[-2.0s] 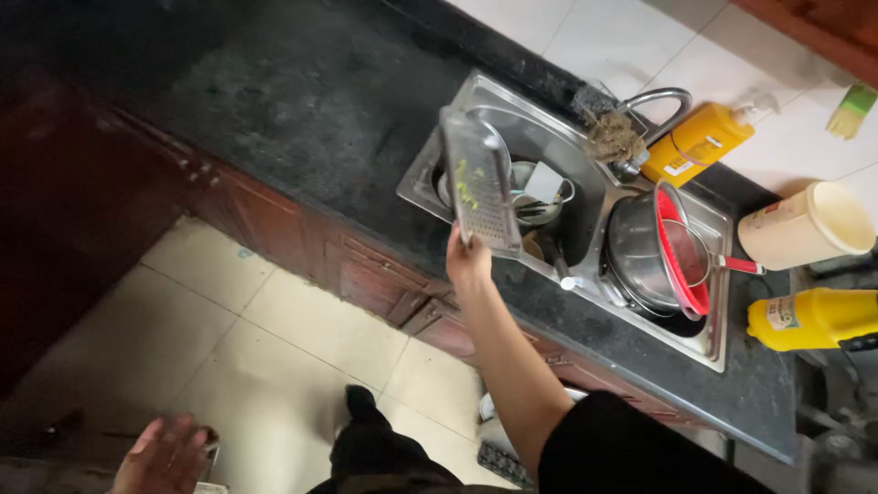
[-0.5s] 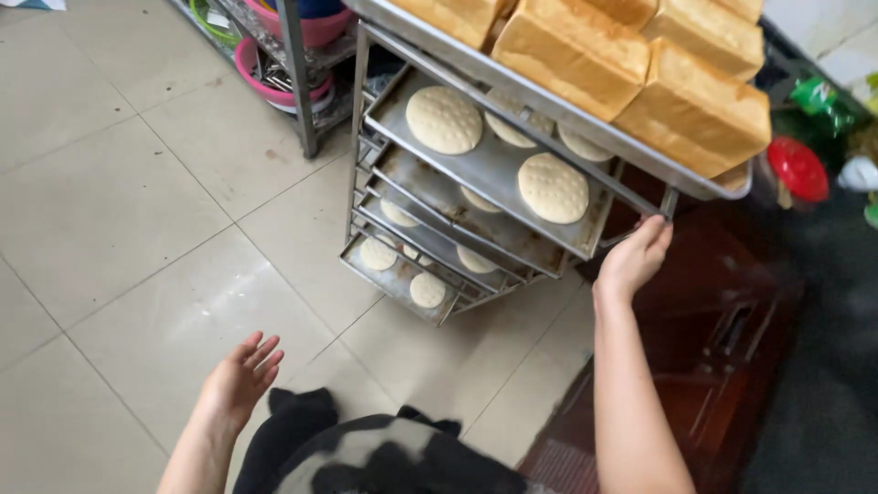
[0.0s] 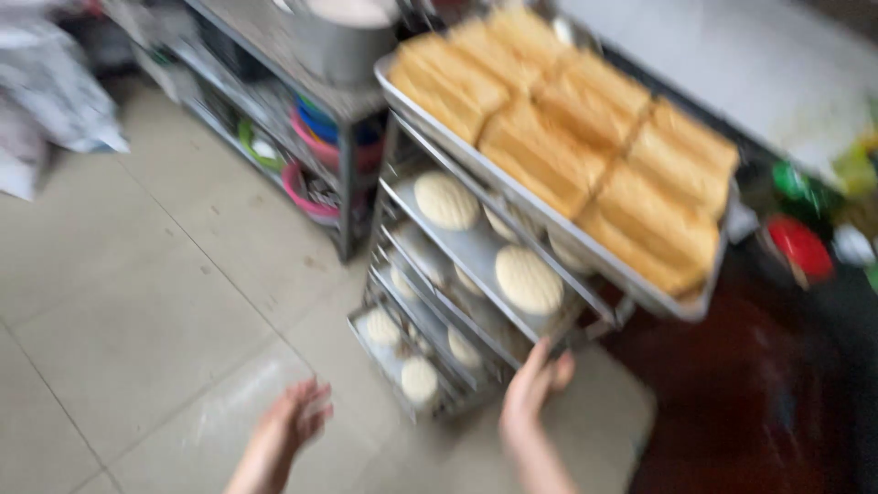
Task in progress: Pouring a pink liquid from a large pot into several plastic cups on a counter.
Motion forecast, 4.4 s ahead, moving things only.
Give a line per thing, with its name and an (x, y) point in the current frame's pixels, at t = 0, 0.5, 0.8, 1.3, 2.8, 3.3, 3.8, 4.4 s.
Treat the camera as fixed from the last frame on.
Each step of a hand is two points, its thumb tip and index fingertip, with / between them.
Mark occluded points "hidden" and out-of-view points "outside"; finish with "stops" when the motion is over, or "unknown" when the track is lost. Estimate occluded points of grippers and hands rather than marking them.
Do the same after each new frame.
left hand: (296, 392)/(312, 384) (173, 354)/(162, 334) outside outside unknown
right hand: (534, 348)/(554, 357) (80, 361)/(75, 372) outside outside outside outside outside outside

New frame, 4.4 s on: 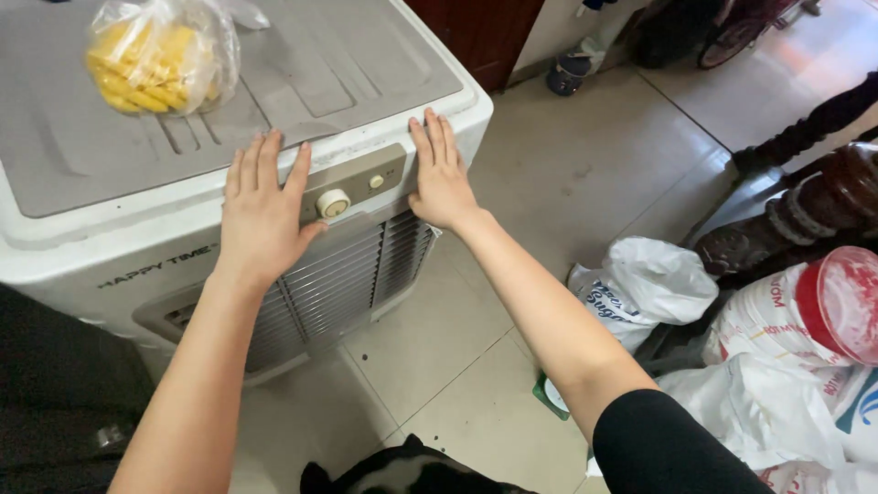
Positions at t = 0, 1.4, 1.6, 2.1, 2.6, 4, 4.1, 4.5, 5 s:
white and grey air cooler: (261, 178) (260, 166) (254, 161) (220, 132) (216, 129) (320, 126) (333, 135) (347, 149) (333, 145)
left hand: (322, 227)/(303, 145) (297, 218)/(304, 152) (290, 206)/(290, 144) outside outside (24, 170)/outside (48, 149)/outside (104, 144)/(81, 102) (90, 152)/(61, 114)
right hand: (421, 193)/(417, 118) (479, 86)/(492, 72) (480, 66)/(477, 74) (483, 81)/(469, 78) (475, 47)/(468, 55) (517, 77)/(505, 74) (545, 118)/(530, 113) (573, 144)/(559, 138) (570, 143)/(558, 136)

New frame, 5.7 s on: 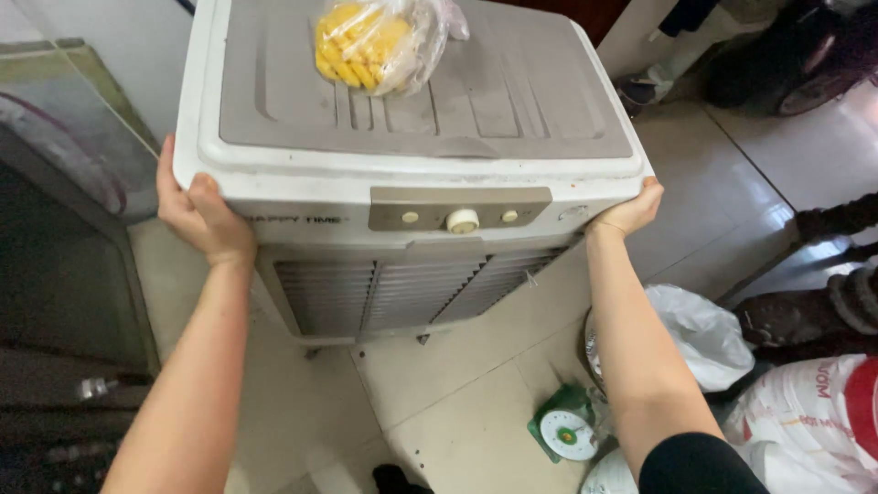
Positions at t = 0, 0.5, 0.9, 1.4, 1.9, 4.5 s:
white and grey air cooler: (412, 172) (547, 241) stops
left hand: (199, 179)/(171, 139) outside outside outside outside unknown
right hand: (653, 183)/(640, 171) (408, 284)/(415, 283) outside outside outside unknown

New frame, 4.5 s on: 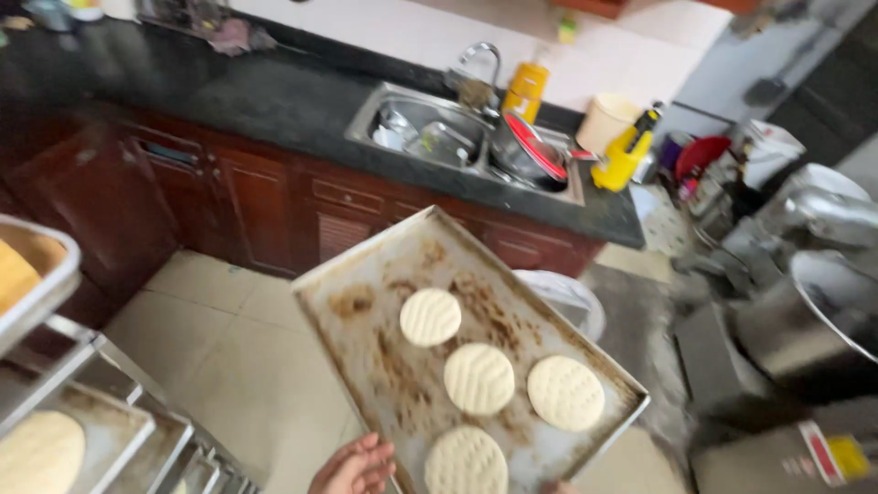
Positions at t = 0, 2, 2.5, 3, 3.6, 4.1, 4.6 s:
right hand: (516, 464)/(512, 447) outside unknown

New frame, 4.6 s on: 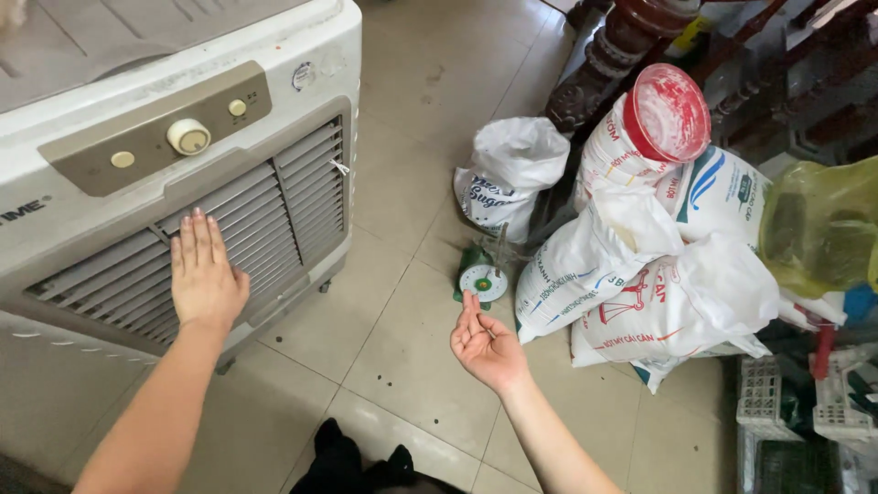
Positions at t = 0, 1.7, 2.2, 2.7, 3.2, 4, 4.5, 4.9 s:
right hand: (482, 316)/(475, 295) (449, 319)/(443, 299) outside outside outside outside outside outside

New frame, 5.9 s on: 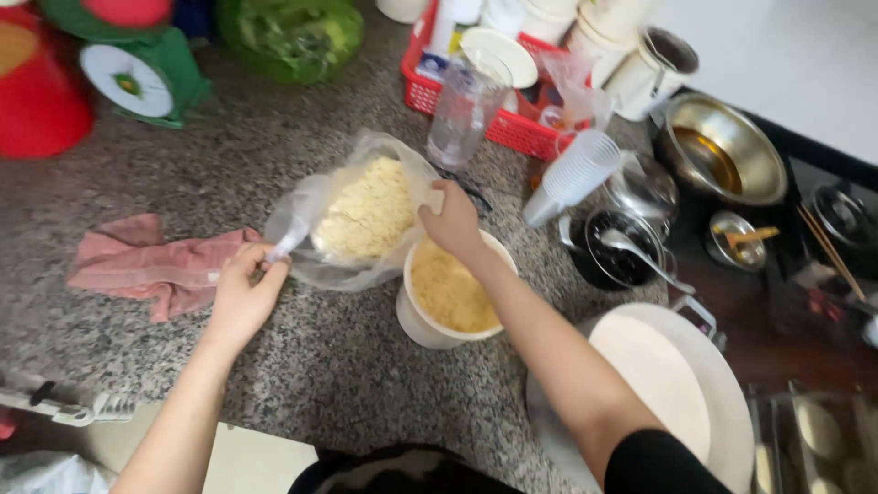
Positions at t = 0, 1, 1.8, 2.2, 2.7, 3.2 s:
clear plastic bag of pale yellow crumbs: (359, 213) (283, 301) (272, 330) (292, 329) (287, 313) (308, 312)
left hand: (287, 263)/(280, 258) (248, 224)/(221, 179) (254, 264)/(248, 251) (269, 270)/(275, 259) (294, 361)/(287, 358) (277, 432)/(273, 433)
right hand: (425, 208)/(438, 190) (375, 177)/(368, 149) (285, 283)/(290, 265) (271, 228)/(253, 240) (304, 214)/(312, 214) (332, 195)/(347, 196)

